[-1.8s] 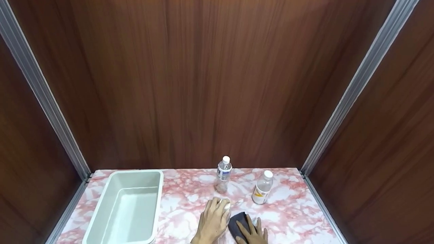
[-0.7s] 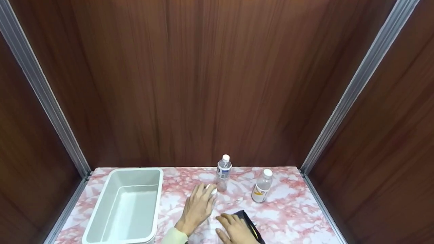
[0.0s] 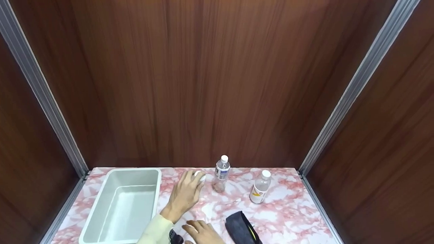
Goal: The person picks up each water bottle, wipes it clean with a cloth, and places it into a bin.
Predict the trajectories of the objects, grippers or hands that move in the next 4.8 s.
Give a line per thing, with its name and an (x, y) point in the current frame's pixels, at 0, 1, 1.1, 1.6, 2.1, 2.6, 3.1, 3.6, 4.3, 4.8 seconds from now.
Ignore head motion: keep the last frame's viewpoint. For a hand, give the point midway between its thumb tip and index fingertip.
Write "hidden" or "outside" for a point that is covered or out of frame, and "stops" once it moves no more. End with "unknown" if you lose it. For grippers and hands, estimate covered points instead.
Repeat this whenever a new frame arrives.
clear bottle with white and yellow label: (197, 188) (178, 181) (177, 180) (173, 179) (168, 178) (160, 176) (151, 175) (143, 178) (138, 181) (136, 184)
left hand: (208, 176) (188, 168) (186, 168) (181, 166) (176, 163) (167, 158) (156, 157) (148, 159) (142, 163) (140, 165)
right hand: (187, 230) (158, 235) (156, 236) (153, 235) (153, 235) (151, 235) (150, 234) (150, 236) (151, 236) (147, 237)

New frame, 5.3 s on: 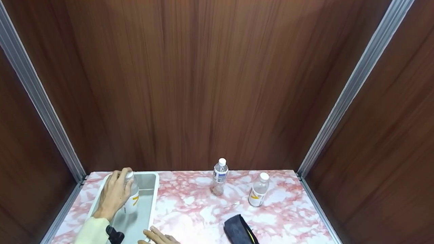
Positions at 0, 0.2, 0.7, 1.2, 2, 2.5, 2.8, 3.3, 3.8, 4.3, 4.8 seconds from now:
clear bottle with white and yellow label: (131, 192) (130, 194) (125, 195) (123, 195) (122, 194) stops
left hand: (136, 173) (134, 174) (129, 175) (127, 174) (125, 173) (124, 174) (123, 175) (123, 176) (121, 176) (120, 176) (124, 167)

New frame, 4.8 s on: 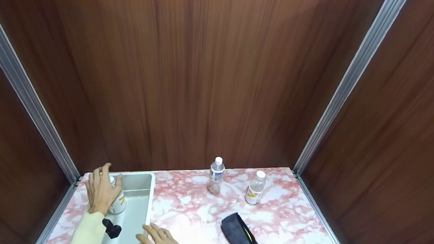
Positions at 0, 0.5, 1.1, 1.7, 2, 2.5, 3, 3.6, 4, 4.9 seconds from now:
dark gray folded cloth: (238, 230) (238, 230) (238, 230) (238, 230) (238, 230) (236, 229) (234, 229) (234, 226) (244, 223) (273, 222)
left hand: (119, 168) (140, 165) (173, 184) (194, 215) (199, 222) (202, 229) unknown
right hand: (142, 240) (166, 224) (201, 214) (223, 217) (229, 219) (233, 226) (230, 227) (238, 223) (247, 221) (276, 220)

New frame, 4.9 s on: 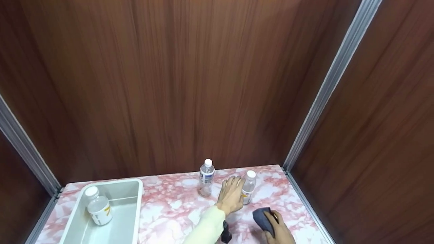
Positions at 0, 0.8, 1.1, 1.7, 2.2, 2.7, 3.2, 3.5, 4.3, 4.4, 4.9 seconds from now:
clear bottle with white and yellow label: (248, 188) (248, 188) (249, 188) (248, 190) (248, 190) (243, 192) (234, 197) (229, 202) (225, 212) stops
dark gray folded cloth: (265, 222) (282, 227) (285, 227) (282, 225) (280, 222) (276, 216) (268, 209) (261, 205) (243, 207) (242, 207) (238, 208)
left hand: (246, 184) (254, 184) (254, 183) (255, 182) (253, 182) (247, 184) (241, 188) (236, 191) (231, 201) stops
right hand: (268, 219) (285, 223) (289, 222) (286, 221) (284, 217) (280, 209) (271, 201) (264, 197) (247, 199) (245, 198) (239, 199)

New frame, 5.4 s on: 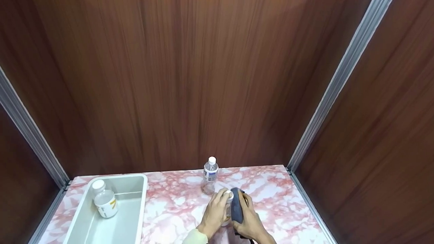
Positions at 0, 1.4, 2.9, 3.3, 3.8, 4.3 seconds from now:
dark gray folded cloth: (237, 208) (235, 211) (235, 220) (234, 225) (239, 222) (247, 212)
right hand: (239, 202) (240, 205) (238, 214) (237, 219) (242, 217) (250, 205)

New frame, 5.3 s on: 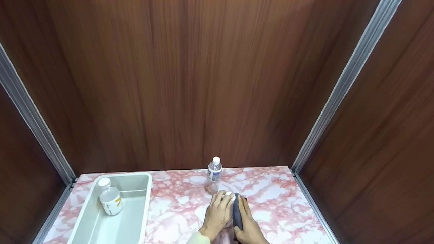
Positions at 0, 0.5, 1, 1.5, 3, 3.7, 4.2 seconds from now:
dark gray folded cloth: (237, 213) (236, 217) (235, 221) (235, 223) (236, 227) (246, 212) (240, 211)
right hand: (242, 209) (242, 214) (241, 217) (240, 218) (240, 221) (249, 206) (243, 205)

